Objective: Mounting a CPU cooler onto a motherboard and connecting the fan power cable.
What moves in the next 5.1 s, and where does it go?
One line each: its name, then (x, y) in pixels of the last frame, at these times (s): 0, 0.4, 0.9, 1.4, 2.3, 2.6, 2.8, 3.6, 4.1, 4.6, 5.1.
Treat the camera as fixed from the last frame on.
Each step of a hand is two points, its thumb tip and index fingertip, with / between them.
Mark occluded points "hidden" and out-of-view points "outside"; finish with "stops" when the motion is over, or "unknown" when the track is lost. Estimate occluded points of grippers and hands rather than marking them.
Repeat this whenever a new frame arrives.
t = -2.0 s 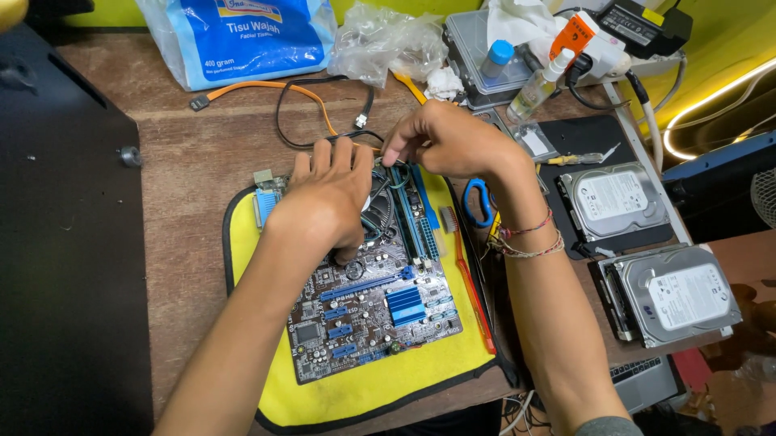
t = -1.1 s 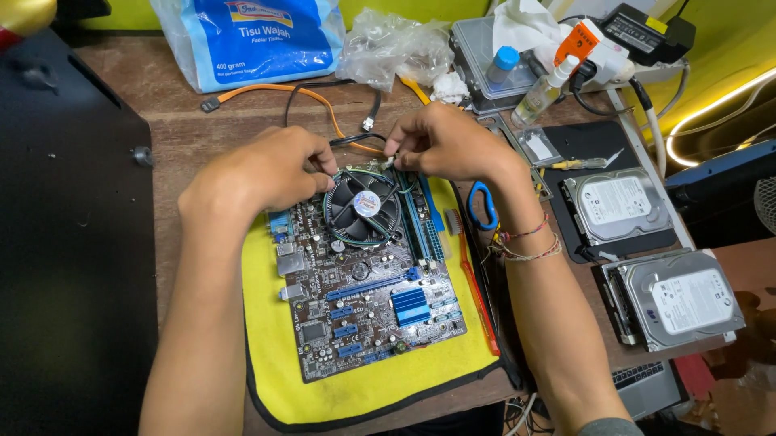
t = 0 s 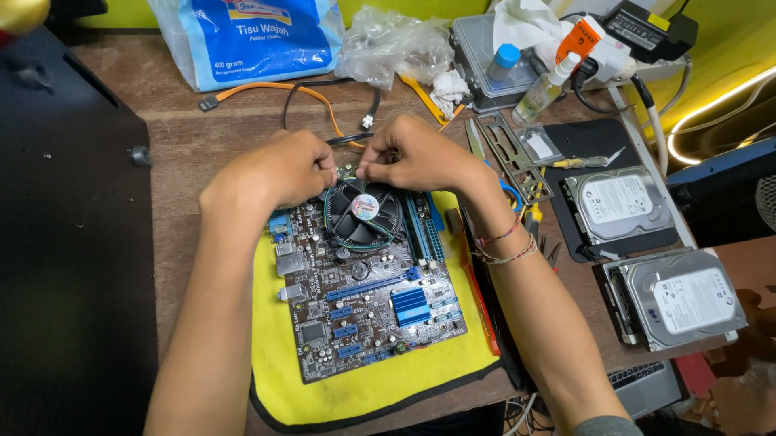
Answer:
left hand: (322, 179)/(325, 196) (317, 181)/(326, 193) (317, 184)/(325, 191) (315, 183)/(326, 194) (370, 279)/(357, 173) (359, 267)/(353, 179) (355, 271)/(348, 172) (323, 220)/(333, 182) (308, 199)/(345, 178) (343, 172)/(354, 178) (345, 173)/(352, 179)
right hand: (364, 175)/(363, 181) (362, 171)/(361, 180) (362, 165)/(361, 176) (361, 173)/(362, 183) (398, 164)/(396, 164) (403, 165)/(400, 163) (397, 164)/(396, 161) (386, 163)/(368, 175) (383, 171)/(370, 176) (366, 177)/(366, 179) (369, 171)/(377, 184)

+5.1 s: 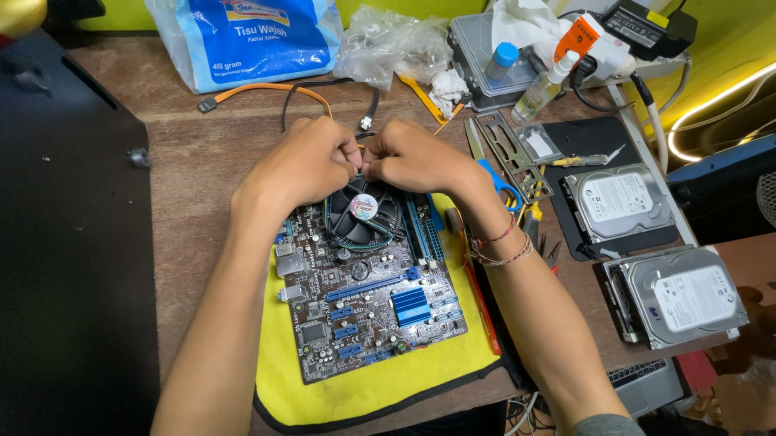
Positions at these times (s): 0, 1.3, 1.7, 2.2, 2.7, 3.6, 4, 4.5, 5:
black round CPU cooler fan: (363, 211) (365, 160) (394, 165) (389, 177) (391, 177) (402, 167) (398, 165) (394, 164) (387, 164)
left hand: (344, 172)/(351, 179) (359, 229)/(348, 121) (378, 236)/(398, 114) (367, 245)/(391, 135) (357, 227)/(408, 115) (358, 168)/(367, 93) (373, 127)/(367, 136) (358, 134)/(360, 146) (373, 103)/(363, 96)
right hand: (368, 170)/(376, 183) (381, 114)/(384, 130) (425, 109)/(431, 124) (410, 123)/(434, 139) (416, 123)/(410, 135) (413, 117)/(416, 124) (412, 115)/(407, 110) (402, 116)/(394, 115) (420, 117)/(412, 126)

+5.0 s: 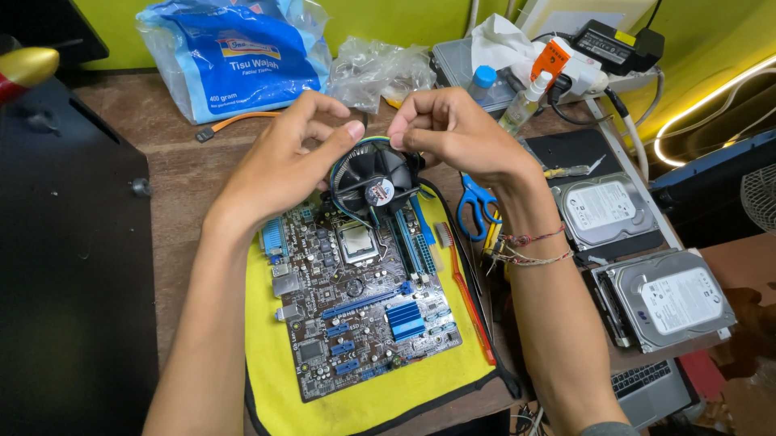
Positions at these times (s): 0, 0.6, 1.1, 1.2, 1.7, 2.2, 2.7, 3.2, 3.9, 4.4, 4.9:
black round CPU cooler fan: (375, 183) (382, 166) (394, 197) (395, 196) (400, 196) (399, 199) (395, 198) (383, 235) (391, 259) (396, 266) (386, 267)
left hand: (358, 128)/(350, 121) (358, 113)/(370, 135) (389, 125)/(419, 151) (385, 130)/(415, 151) (370, 162)/(393, 169) (358, 214)/(400, 170) (352, 216)/(407, 151) (346, 264)/(349, 172) (345, 287)/(373, 214) (355, 282)/(382, 217) (352, 228)/(366, 203)
right hand: (404, 138)/(396, 147) (403, 117)/(395, 114) (394, 144)/(381, 139) (394, 143)/(381, 136) (402, 142)/(389, 137) (401, 143)/(390, 137) (419, 154)/(416, 144) (395, 179)/(393, 195) (417, 198)/(420, 211) (419, 206)/(424, 222) (410, 207)/(416, 222)

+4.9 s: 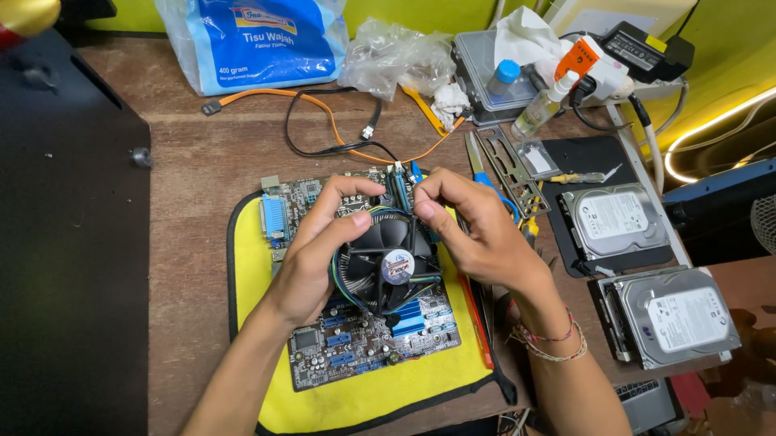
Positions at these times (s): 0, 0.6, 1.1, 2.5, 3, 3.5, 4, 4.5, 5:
black round CPU cooler fan: (388, 263) (384, 265) (389, 280) (387, 283) (381, 281) (385, 294) (389, 281) (379, 242) (392, 262)
left hand: (356, 219)/(372, 194) (352, 217)/(376, 211) (374, 225)/(386, 224) (368, 225)/(382, 226) (368, 226)/(378, 230) (371, 233)/(380, 239) (348, 227)/(368, 224) (349, 208)/(364, 169) (359, 209)/(394, 189)
right hand: (419, 202)/(424, 219) (419, 202)/(419, 220) (411, 216)/(404, 219) (408, 225)/(388, 219) (413, 242)/(386, 214) (408, 249)/(389, 230) (415, 232)/(399, 215) (431, 209)/(418, 199) (403, 210)/(396, 210)

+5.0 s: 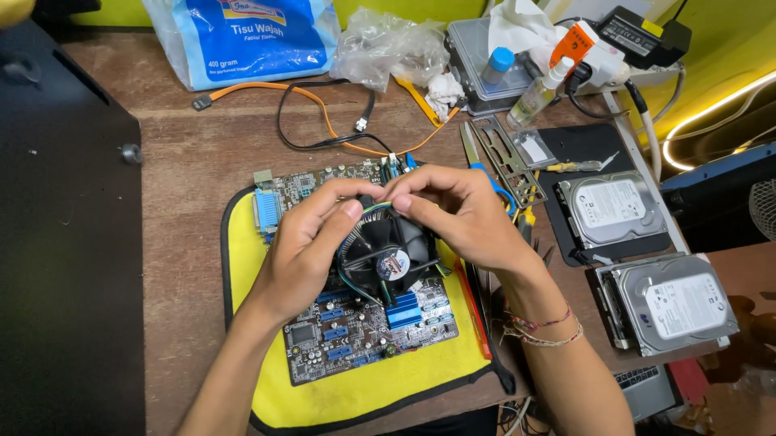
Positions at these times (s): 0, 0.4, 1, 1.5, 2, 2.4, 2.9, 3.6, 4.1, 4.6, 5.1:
black round CPU cooler fan: (386, 254) (391, 264) (400, 262) (400, 266) (402, 267) (405, 265) (407, 268) (406, 265) (400, 259) (385, 231) (378, 234)
left hand: (351, 201)/(386, 181) (370, 208)/(391, 199) (364, 233)/(382, 206) (346, 231)/(379, 206) (356, 260)/(388, 213) (357, 258)/(387, 210) (365, 247)/(389, 212) (365, 229)/(387, 204) (368, 226)/(376, 197) (348, 213)/(359, 172) (354, 205)/(360, 177)
right hand: (396, 201)/(389, 202) (392, 204)/(387, 211) (400, 202)/(395, 209) (401, 204)/(396, 213) (402, 208)/(397, 217) (402, 206)/(398, 214) (403, 206)/(400, 214) (406, 207)/(401, 206) (404, 200)/(400, 197) (440, 216)/(432, 183) (431, 221)/(432, 222)

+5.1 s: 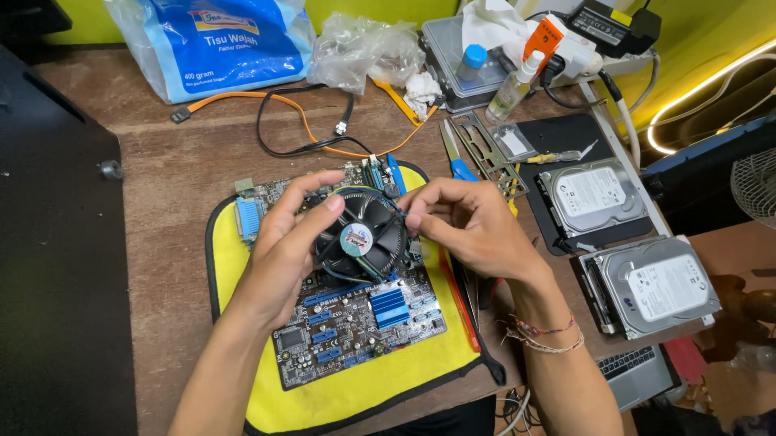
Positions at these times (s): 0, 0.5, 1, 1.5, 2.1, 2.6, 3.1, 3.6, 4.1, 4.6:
black round CPU cooler fan: (359, 235) (372, 272) (390, 277) (397, 270) (398, 277) (396, 281) (406, 275) (402, 283) (401, 284) (407, 243)
left hand: (333, 207)/(339, 179) (363, 239)/(363, 222) (350, 238)/(364, 241) (354, 228)/(388, 213) (364, 249)/(376, 214) (361, 255)/(373, 231) (367, 240)/(381, 207) (367, 255)/(382, 239) (365, 249)/(379, 242) (358, 234)/(369, 202)
right hand: (410, 219)/(411, 220) (400, 232)/(400, 234) (404, 223)/(404, 227) (402, 216)/(399, 217) (397, 224)/(404, 226) (390, 230)/(393, 236) (403, 222)/(405, 224) (402, 230)/(407, 237) (405, 233)/(412, 238) (424, 192)/(428, 200)

